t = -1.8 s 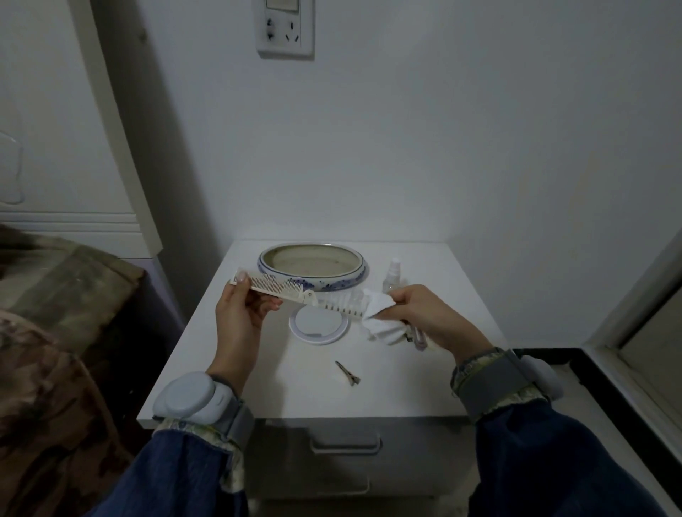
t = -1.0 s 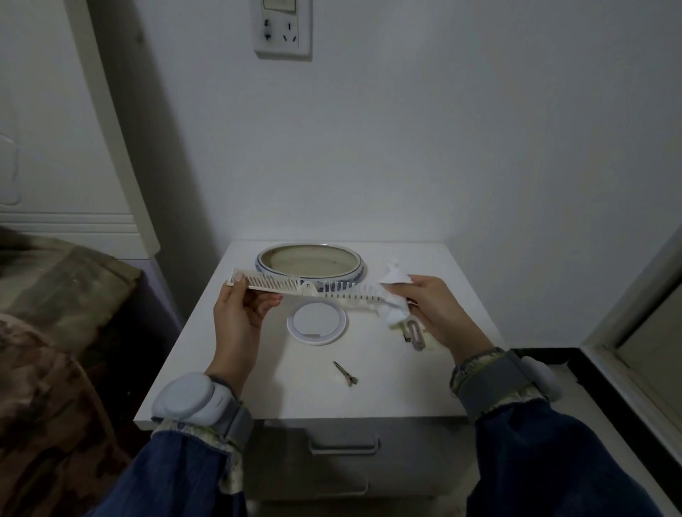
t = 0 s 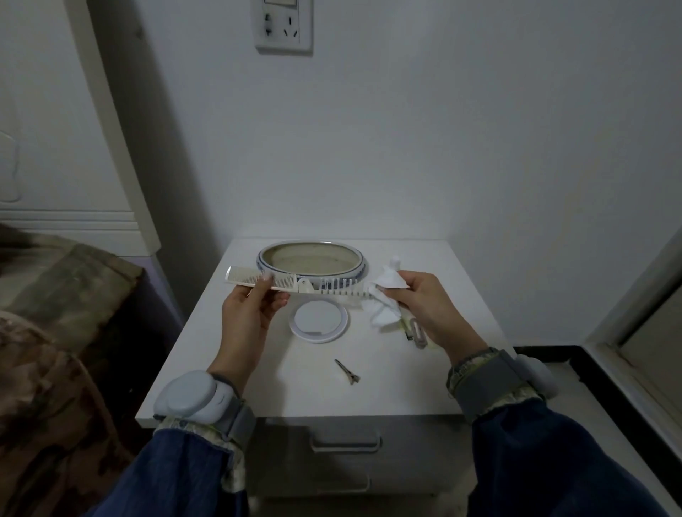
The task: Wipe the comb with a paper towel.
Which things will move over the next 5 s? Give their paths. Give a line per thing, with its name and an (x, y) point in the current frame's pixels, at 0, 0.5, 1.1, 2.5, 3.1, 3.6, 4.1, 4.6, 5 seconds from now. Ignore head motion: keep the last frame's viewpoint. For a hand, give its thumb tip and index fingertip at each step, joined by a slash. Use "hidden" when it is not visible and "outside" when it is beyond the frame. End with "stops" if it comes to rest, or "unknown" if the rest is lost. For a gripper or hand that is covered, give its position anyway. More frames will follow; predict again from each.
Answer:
white paper towel: (385, 295) (379, 292) (381, 293) (379, 280) (378, 285) (381, 279) (384, 280) (394, 275) (375, 278)
left hand: (270, 275)/(278, 273) (289, 278)/(293, 267) (289, 277)/(291, 264) (305, 286)/(308, 279) (308, 293)/(306, 287) (310, 294)/(309, 289) (312, 291)/(311, 286) stops
right hand: (377, 286)/(382, 297) (378, 281)/(370, 274) (374, 286)/(371, 290) (377, 279)/(379, 281) (368, 279)/(375, 285) (376, 272)/(382, 271) (375, 277)/(385, 274) (392, 272)/(399, 263) (367, 280)/(380, 279)

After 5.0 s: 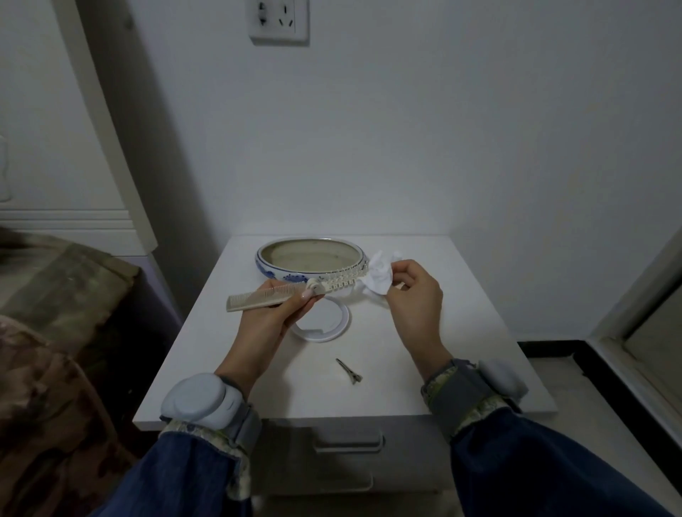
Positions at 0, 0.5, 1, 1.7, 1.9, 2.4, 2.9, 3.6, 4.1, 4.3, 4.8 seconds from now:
white paper towel: (376, 275) (372, 284) (389, 273) (368, 285) (370, 286) (365, 284) (365, 287) (361, 287) (358, 288) (355, 294) (352, 291)
left hand: (307, 291)/(306, 282) (308, 295)/(307, 287) (306, 290)/(310, 284) (312, 296)/(314, 287) (311, 294)/(317, 286) (309, 291)/(314, 281) (315, 296)/(317, 285) (313, 292)/(318, 284) (322, 298)/(325, 288) (320, 298)/(325, 288) (319, 295)/(322, 283)
right hand: (368, 278)/(382, 276) (365, 279)/(379, 279) (387, 274)/(396, 266) (363, 281)/(371, 282) (364, 282)/(373, 281) (360, 284)/(369, 284) (361, 280)/(368, 284) (356, 286)/(365, 284) (357, 284)/(360, 282) (353, 289)/(358, 288) (353, 291)/(358, 289)

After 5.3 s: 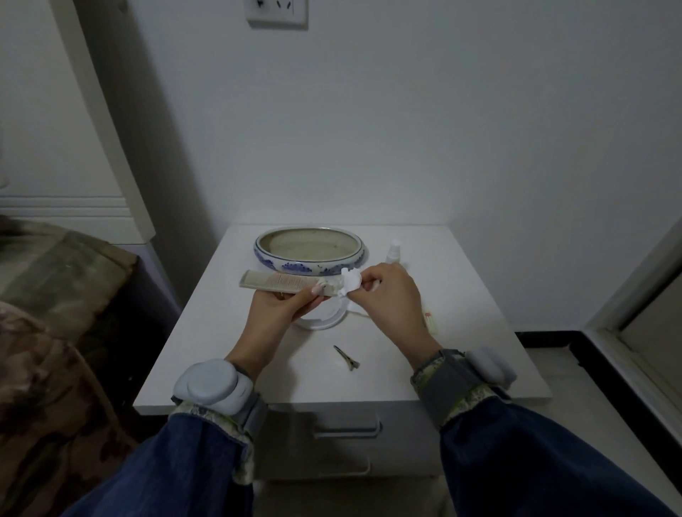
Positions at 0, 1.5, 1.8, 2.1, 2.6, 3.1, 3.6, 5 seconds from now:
cream folding comb: (319, 286) (319, 287) (305, 280) (289, 281) (288, 277) (290, 279) (288, 277) (297, 282)
white paper towel: (351, 284) (347, 283) (377, 266) (377, 283) (362, 300) (358, 303) (354, 298) (345, 295)
left hand: (320, 287)/(323, 273) (322, 288)/(324, 275) (297, 279)/(296, 266) (272, 274)/(284, 259) (279, 273)/(291, 266) (281, 272)/(294, 270) (280, 266)/(293, 270) (290, 269)/(302, 268)
right hand: (344, 279)/(356, 291) (342, 272)/(347, 290) (377, 251)/(376, 252) (366, 272)/(370, 281) (353, 296)/(349, 304) (344, 304)/(337, 305) (343, 298)/(336, 300) (345, 306)/(330, 284)

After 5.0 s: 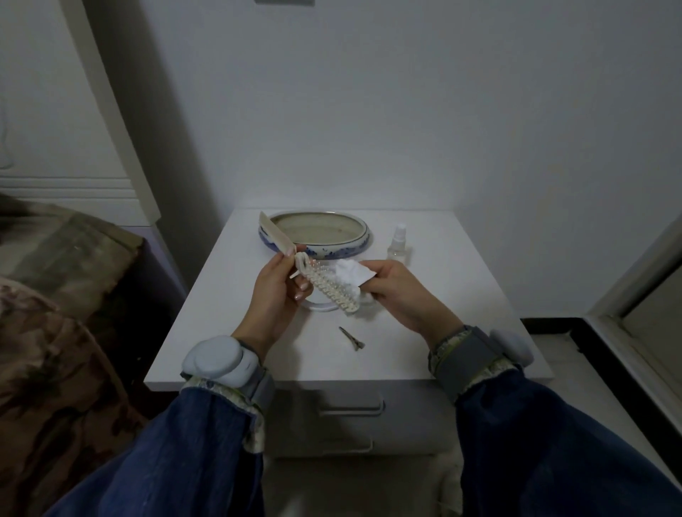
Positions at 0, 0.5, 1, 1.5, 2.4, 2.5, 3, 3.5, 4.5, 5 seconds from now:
cream folding comb: (303, 263) (306, 265) (306, 265) (308, 267) (308, 269) (307, 273) (308, 275) (313, 280) stops
left hand: (296, 251)/(307, 250) (300, 253)/(311, 252) (298, 253)/(310, 251) (300, 253)/(313, 250) (294, 247)/(309, 249) (289, 246)/(305, 248) (294, 248)/(305, 254) (302, 252)/(310, 262) (295, 280)/(305, 272) (292, 282)/(299, 271)
right hand: (350, 288)/(335, 266) (344, 291)/(332, 277) (341, 286)/(329, 267) (354, 270)/(344, 262) (348, 293)/(328, 271) (349, 295)/(329, 279) (353, 270)/(343, 260) (347, 299)/(332, 281) (343, 298)/(324, 283) (350, 280)/(339, 271)

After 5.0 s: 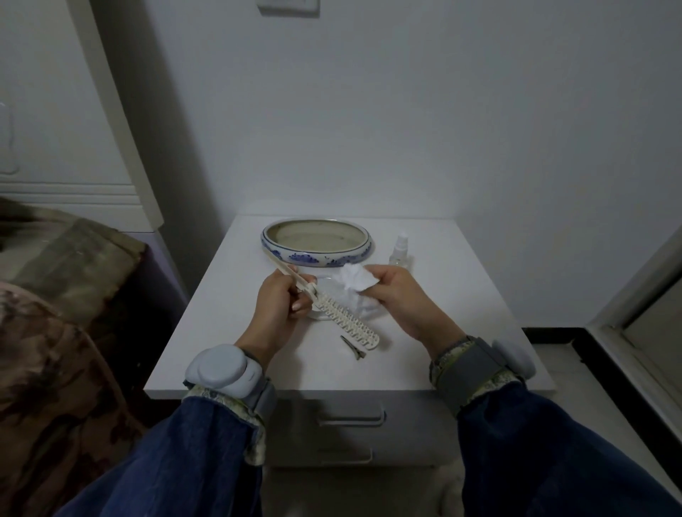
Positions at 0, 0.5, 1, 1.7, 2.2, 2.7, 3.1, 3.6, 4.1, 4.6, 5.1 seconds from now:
white paper towel: (352, 288) (340, 302) (340, 291) (336, 301) (349, 285) (358, 279) (350, 290) (344, 292) (347, 288) (345, 291) (352, 287)
left hand: (294, 289)/(301, 279) (304, 278)/(311, 296) (303, 291)/(316, 293) (304, 288)/(311, 289) (295, 260)/(308, 263) (290, 259)/(298, 266) (290, 258)/(295, 266) (291, 259)/(297, 267) (282, 258)/(288, 265) (287, 258)/(295, 266) (278, 258)/(283, 264)
right hand: (352, 288)/(341, 279) (337, 309)/(325, 291) (342, 295)/(328, 286) (335, 310)/(322, 294) (347, 302)/(332, 274) (360, 280)/(344, 264) (347, 305)/(330, 286) (339, 305)/(324, 286) (346, 303)/(330, 283) (343, 306)/(324, 282) (350, 303)/(331, 287)

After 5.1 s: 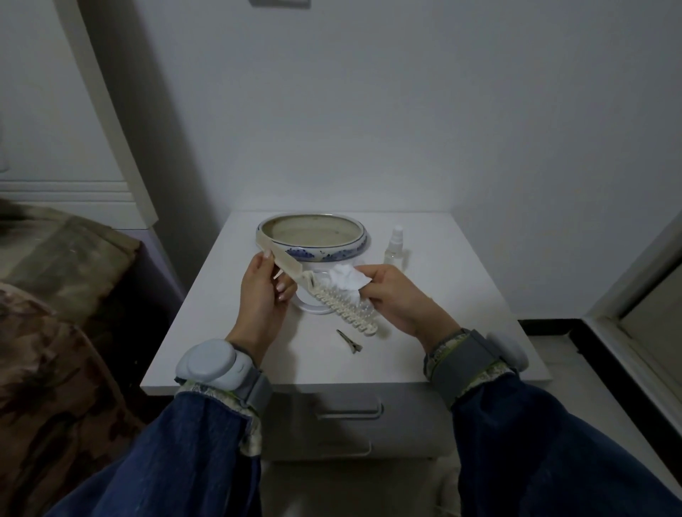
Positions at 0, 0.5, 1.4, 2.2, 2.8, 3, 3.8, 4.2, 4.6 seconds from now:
cream folding comb: (307, 281) (304, 283) (304, 279) (305, 279) (299, 281) (301, 277) (295, 275) stops
white paper towel: (347, 280) (341, 288) (351, 284) (361, 275) (345, 294) (347, 290) (354, 290) (354, 287) (363, 283)
left hand: (272, 253)/(278, 259) (270, 254)/(278, 259) (268, 254)/(275, 259) (267, 254)/(273, 262) (261, 256)/(268, 264) (263, 255)/(271, 264) (254, 257)/(260, 262) (256, 258)/(261, 267) (252, 259)/(257, 268)
right hand: (345, 297)/(326, 281) (340, 305)/(322, 280) (353, 302)/(336, 291) (363, 278)/(351, 273) (346, 302)/(323, 281) (342, 294)/(327, 282) (354, 298)/(338, 291) (348, 285)/(336, 281) (360, 285)/(350, 282)

